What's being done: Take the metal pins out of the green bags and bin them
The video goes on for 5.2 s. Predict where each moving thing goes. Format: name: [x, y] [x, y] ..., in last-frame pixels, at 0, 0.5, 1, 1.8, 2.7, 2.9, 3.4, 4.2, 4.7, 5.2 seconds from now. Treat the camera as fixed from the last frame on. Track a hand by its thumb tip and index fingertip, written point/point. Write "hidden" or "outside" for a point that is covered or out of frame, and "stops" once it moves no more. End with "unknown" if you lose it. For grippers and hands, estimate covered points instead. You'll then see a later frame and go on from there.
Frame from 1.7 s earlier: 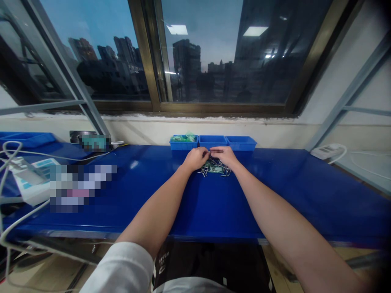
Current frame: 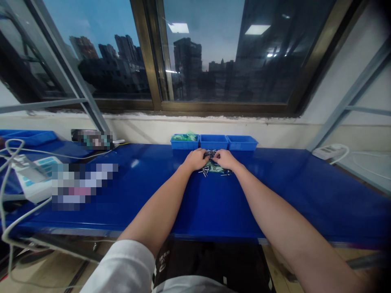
right hand: [213, 159]/[214, 161] [214, 158]/[213, 159] [215, 154]/[212, 154] [217, 147]/[216, 147] [219, 154]/[222, 141] [217, 153]/[218, 144] [213, 159]/[213, 160] [211, 149]/[213, 156] [212, 151]/[212, 151] [214, 151]/[214, 153]

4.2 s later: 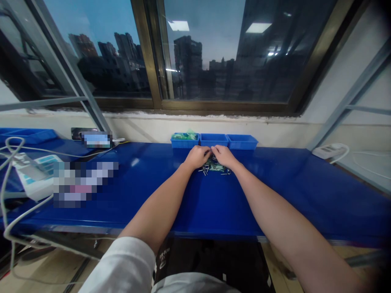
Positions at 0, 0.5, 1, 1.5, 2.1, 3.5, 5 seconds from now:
right hand: [212, 147]/[213, 155] [212, 150]/[212, 150] [214, 150]/[214, 151] [216, 151]/[218, 139] [215, 152]/[221, 140] [216, 151]/[216, 148] [214, 151]/[213, 155]

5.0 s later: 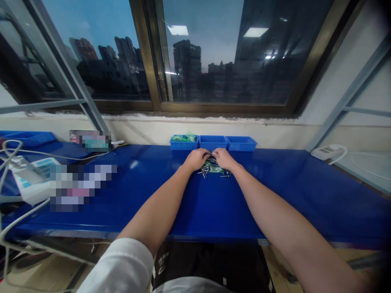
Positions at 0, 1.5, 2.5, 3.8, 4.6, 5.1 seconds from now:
left hand: [208, 155]/[210, 155] [201, 152]/[201, 148] [213, 162]/[210, 155] [210, 153]/[210, 156] [205, 151]/[205, 152] [206, 150]/[205, 146]
right hand: [213, 153]/[213, 156] [228, 148]/[227, 142] [214, 158]/[214, 159] [213, 146]/[215, 149] [213, 152]/[212, 149] [217, 148]/[215, 147]

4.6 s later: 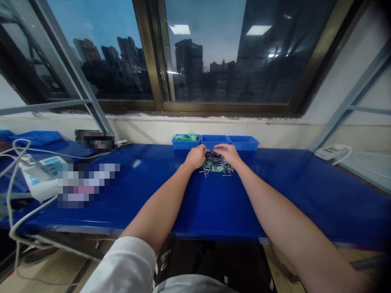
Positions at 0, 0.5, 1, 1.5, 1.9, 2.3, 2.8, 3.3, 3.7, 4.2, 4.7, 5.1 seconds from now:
left hand: [206, 150]/[206, 151] [208, 150]/[207, 146] [206, 153]/[203, 149] [208, 154]/[204, 150] [213, 156]/[207, 151] [216, 162]/[210, 153] [215, 158]/[213, 152] [211, 155]/[213, 155] [209, 151]/[210, 154] [210, 150]/[210, 153] [208, 148]/[208, 147] [205, 150]/[204, 147]
right hand: [214, 151]/[213, 148] [218, 147]/[216, 146] [225, 150]/[229, 139] [228, 152]/[233, 141] [221, 154]/[222, 149] [218, 157]/[217, 157] [216, 152]/[215, 153] [214, 155]/[213, 153] [214, 153]/[214, 153] [216, 152]/[217, 150] [219, 150]/[218, 148] [230, 149]/[232, 140]

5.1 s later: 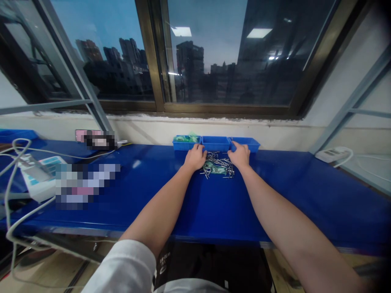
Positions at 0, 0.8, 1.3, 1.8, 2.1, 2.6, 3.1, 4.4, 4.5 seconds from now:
left hand: [206, 151]/[205, 148] [207, 155]/[205, 150] [211, 158]/[208, 155] [211, 158]/[208, 156] [213, 155]/[214, 154] [211, 154]/[212, 156] [210, 152]/[210, 152] [210, 156]/[207, 153] [213, 158]/[209, 153]
right hand: [231, 150]/[232, 142] [229, 154]/[232, 144] [221, 158]/[221, 157] [221, 155]/[220, 157] [216, 152]/[215, 153] [212, 153]/[214, 155] [219, 151]/[217, 151] [222, 153]/[223, 143] [221, 153]/[222, 148]

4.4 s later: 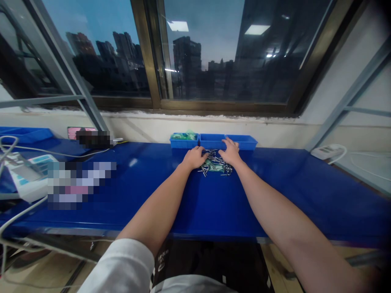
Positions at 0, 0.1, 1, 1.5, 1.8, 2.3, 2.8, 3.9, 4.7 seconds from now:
left hand: [208, 154]/[205, 151] [211, 155]/[206, 151] [213, 158]/[211, 152] [213, 157]/[213, 156] [210, 151]/[210, 153] [207, 150]/[208, 151] [207, 152]/[206, 150] [214, 161]/[211, 154] [214, 161]/[211, 154]
right hand: [220, 151]/[221, 141] [219, 151]/[220, 146] [212, 153]/[213, 155] [213, 147]/[216, 150] [214, 147]/[217, 149] [218, 149]/[216, 149] [230, 147]/[230, 141] [213, 156]/[213, 155] [211, 156]/[213, 153]

